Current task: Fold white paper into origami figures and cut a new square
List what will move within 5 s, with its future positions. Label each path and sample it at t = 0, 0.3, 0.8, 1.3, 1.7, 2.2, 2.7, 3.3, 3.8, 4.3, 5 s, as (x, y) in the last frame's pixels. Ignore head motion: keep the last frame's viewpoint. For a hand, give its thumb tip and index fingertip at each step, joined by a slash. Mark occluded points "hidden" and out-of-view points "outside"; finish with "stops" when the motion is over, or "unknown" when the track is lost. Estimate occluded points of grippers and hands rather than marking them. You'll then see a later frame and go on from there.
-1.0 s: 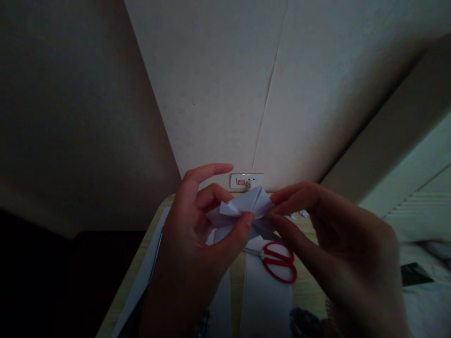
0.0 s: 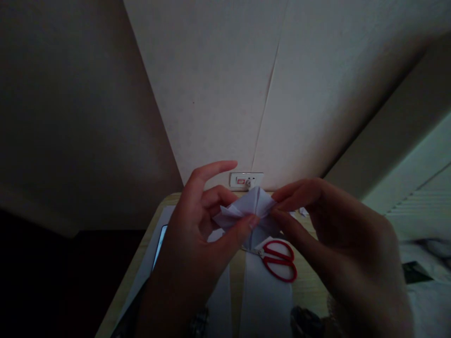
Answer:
folded white origami paper: (249, 215) (248, 215) (247, 217) (247, 217) (248, 220) (251, 221) (249, 220) (242, 223) (246, 224) (240, 214) (253, 229)
left hand: (263, 210)/(239, 167) (263, 211)/(240, 166) (263, 212)/(243, 171) (264, 212)/(238, 170) (260, 214)/(240, 179) (259, 215)/(244, 180) (267, 218)/(246, 175) (259, 215)/(246, 188) (260, 223)/(252, 187) (252, 201)/(239, 189) (267, 221)/(256, 194)
right hand: (271, 211)/(281, 221) (267, 211)/(279, 219) (268, 211)/(278, 219) (269, 211)/(275, 220) (263, 209)/(269, 210) (266, 206)/(277, 226) (266, 205)/(275, 223) (253, 207)/(266, 227) (257, 208)/(273, 233) (259, 213)/(271, 211) (271, 213)/(267, 220)

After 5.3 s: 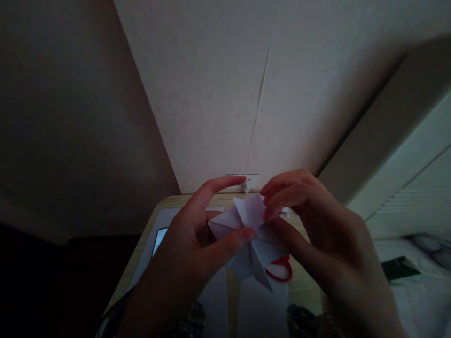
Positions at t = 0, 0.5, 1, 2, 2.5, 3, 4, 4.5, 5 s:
folded white origami paper: (249, 236) (248, 238) (242, 216) (247, 223) (246, 220) (248, 223) (247, 232) (249, 236) (238, 222)
left hand: (261, 224)/(246, 183) (268, 228)/(246, 184) (260, 210)/(237, 177) (262, 217)/(247, 186) (262, 214)/(243, 182) (260, 217)/(243, 183) (258, 219)/(247, 183) (263, 221)/(250, 187) (250, 219)/(236, 183)
right hand: (267, 216)/(270, 226) (262, 223)/(260, 230) (257, 216)/(268, 207) (262, 207)/(267, 210) (255, 208)/(259, 200) (260, 205)/(263, 214) (259, 204)/(264, 222) (260, 214)/(270, 220) (254, 215)/(262, 221)

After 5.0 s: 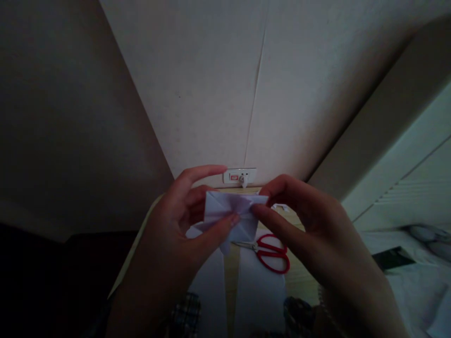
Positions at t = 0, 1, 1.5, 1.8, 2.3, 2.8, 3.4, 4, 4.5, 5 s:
folded white origami paper: (231, 216) (237, 194) (240, 189) (244, 189) (256, 186) (255, 188) (253, 186) (241, 185) (238, 186) (226, 188)
left hand: (244, 212)/(229, 175) (251, 213)/(222, 165) (250, 202)/(221, 166) (253, 203)/(220, 164) (261, 207)/(219, 160) (251, 212)/(218, 163) (253, 207)/(220, 172) (248, 195)/(211, 161) (244, 197)/(209, 169) (233, 189)/(205, 163)
right hand: (248, 208)/(257, 214) (253, 194)/(260, 210) (255, 196)/(266, 217) (240, 203)/(249, 207) (246, 197)/(247, 198) (239, 202)/(256, 179) (245, 193)/(246, 191) (239, 199)/(239, 198) (237, 199)/(247, 214) (239, 200)/(253, 216)

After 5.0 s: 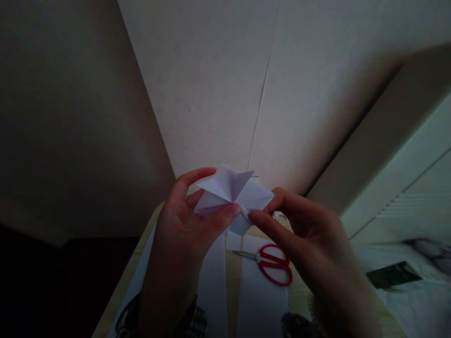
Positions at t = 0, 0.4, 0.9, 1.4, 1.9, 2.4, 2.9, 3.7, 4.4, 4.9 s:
folded white origami paper: (234, 198) (230, 202) (246, 217) (257, 216) (256, 225) (263, 232) (246, 225) (249, 222) (247, 212) (272, 192)
left hand: (242, 199)/(215, 174) (238, 204)/(206, 178) (258, 219)/(234, 184) (270, 214)/(234, 173) (270, 227)/(253, 186) (274, 234)/(260, 185) (254, 219)/(230, 193) (257, 219)/(230, 196) (251, 205)/(226, 187) (170, 213)/(163, 194)
right hand: (247, 209)/(259, 225) (241, 218)/(250, 228) (250, 217)/(257, 212) (266, 201)/(276, 219) (256, 217)/(260, 217) (255, 214)/(273, 226) (257, 214)/(267, 225) (263, 212)/(270, 226) (263, 217)/(263, 229) (286, 195)/(285, 210)

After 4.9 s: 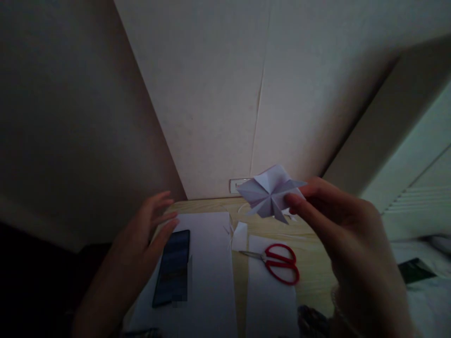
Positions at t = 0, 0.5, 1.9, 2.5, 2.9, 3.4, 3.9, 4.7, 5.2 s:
folded white origami paper: (271, 193) (283, 201) (256, 186) (238, 178) (221, 186) (229, 197) (232, 201) (244, 216) (242, 216)
left hand: (179, 216)/(172, 199) (178, 239)/(181, 220) (240, 211)/(250, 191) (249, 213)/(241, 182) (229, 191)/(227, 188) (231, 200)/(226, 195) unknown
right hand: (284, 196)/(284, 209) (298, 203)/(298, 218) (270, 186)/(260, 191) (255, 202)/(242, 187) (245, 211)/(231, 197) (249, 200)/(252, 204) (251, 201)/(258, 212) (248, 205)/(249, 198) (250, 206)/(255, 214)

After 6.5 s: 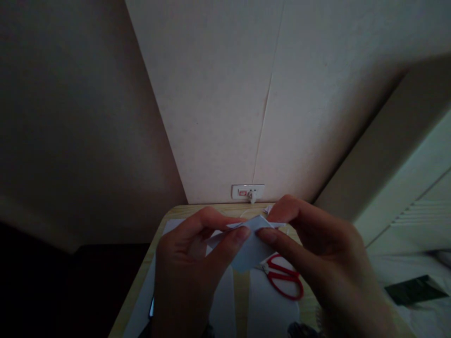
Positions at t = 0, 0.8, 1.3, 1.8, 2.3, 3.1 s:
folded white origami paper: (249, 242) (255, 228) (245, 225) (241, 221) (241, 221) (235, 220)
left hand: (246, 225)/(242, 231) (259, 228)/(249, 217) (248, 221)/(241, 221) (240, 215)/(230, 211) (241, 214)/(231, 213) (235, 214)/(226, 211)
right hand: (257, 226)/(266, 239) (263, 218)/(269, 228) (253, 218)/(255, 209) (256, 216)/(266, 228) (258, 217)/(267, 230) (266, 209)/(268, 220)

